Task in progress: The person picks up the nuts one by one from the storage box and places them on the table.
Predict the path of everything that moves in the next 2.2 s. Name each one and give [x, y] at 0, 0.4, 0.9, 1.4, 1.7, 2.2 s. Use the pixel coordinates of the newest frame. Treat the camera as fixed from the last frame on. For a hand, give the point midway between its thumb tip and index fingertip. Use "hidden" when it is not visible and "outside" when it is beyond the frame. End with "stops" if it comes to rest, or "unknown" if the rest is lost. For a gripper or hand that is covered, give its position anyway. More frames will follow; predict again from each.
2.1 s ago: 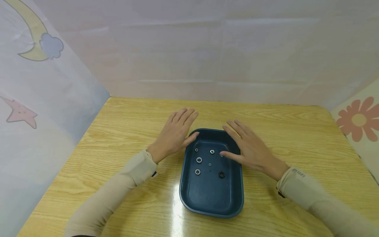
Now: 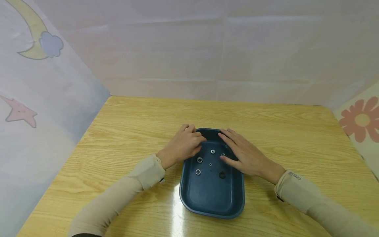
left hand: [208, 144] [207, 148] [203, 149] [201, 147] [207, 151] [207, 153]

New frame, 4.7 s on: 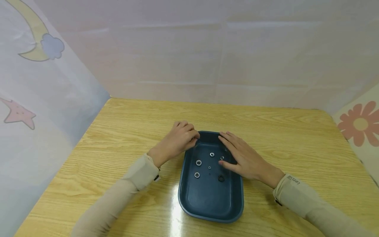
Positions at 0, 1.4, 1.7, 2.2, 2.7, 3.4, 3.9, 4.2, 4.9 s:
small silver nut: hidden [175, 128] [166, 128] [153, 128] hidden hidden hidden hidden hidden
left hand: [201, 140] [181, 129] [172, 129] [160, 130] [150, 133] [139, 139] [137, 141] stops

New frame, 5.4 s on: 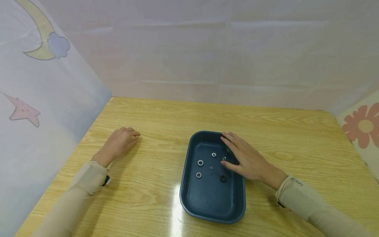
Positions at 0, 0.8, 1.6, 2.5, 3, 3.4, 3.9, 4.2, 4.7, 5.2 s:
left hand: [142, 139] [156, 141] [171, 144] [189, 146] [197, 148] [201, 150] [205, 153] [207, 155] [209, 157] [211, 159]

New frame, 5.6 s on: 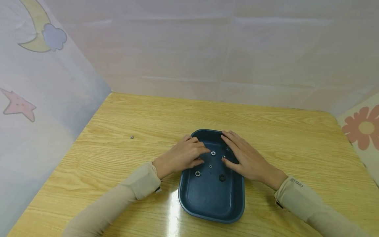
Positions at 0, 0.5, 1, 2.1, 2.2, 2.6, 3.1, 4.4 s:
large silver nut: hidden hidden hidden [200, 161] [200, 161] [200, 162] [202, 159] [206, 152]
left hand: [211, 159] [211, 160] [210, 162] [206, 164] [206, 164] [205, 164] [208, 164] [212, 155]

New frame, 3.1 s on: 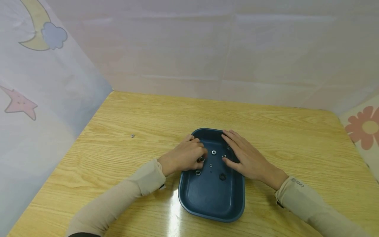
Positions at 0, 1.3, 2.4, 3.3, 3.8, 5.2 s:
large silver nut: [202, 158] [206, 151] [191, 133] [176, 122] [170, 121] [166, 125]
left hand: [208, 163] [212, 154] [198, 134] [182, 125] [176, 123] [172, 127]

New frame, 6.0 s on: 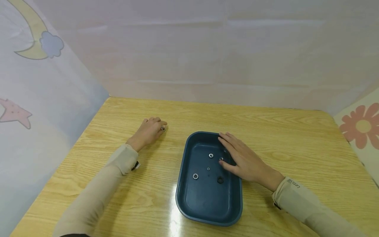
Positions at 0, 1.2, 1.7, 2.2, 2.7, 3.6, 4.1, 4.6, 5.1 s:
large silver nut: [195, 176] [195, 176] [195, 176] [195, 176] [195, 176] [195, 176] [196, 175] [200, 171] [200, 166]
left hand: [169, 129] [192, 136] [196, 141] [205, 154] [207, 165] [201, 179] [200, 178] [205, 174] [206, 169]

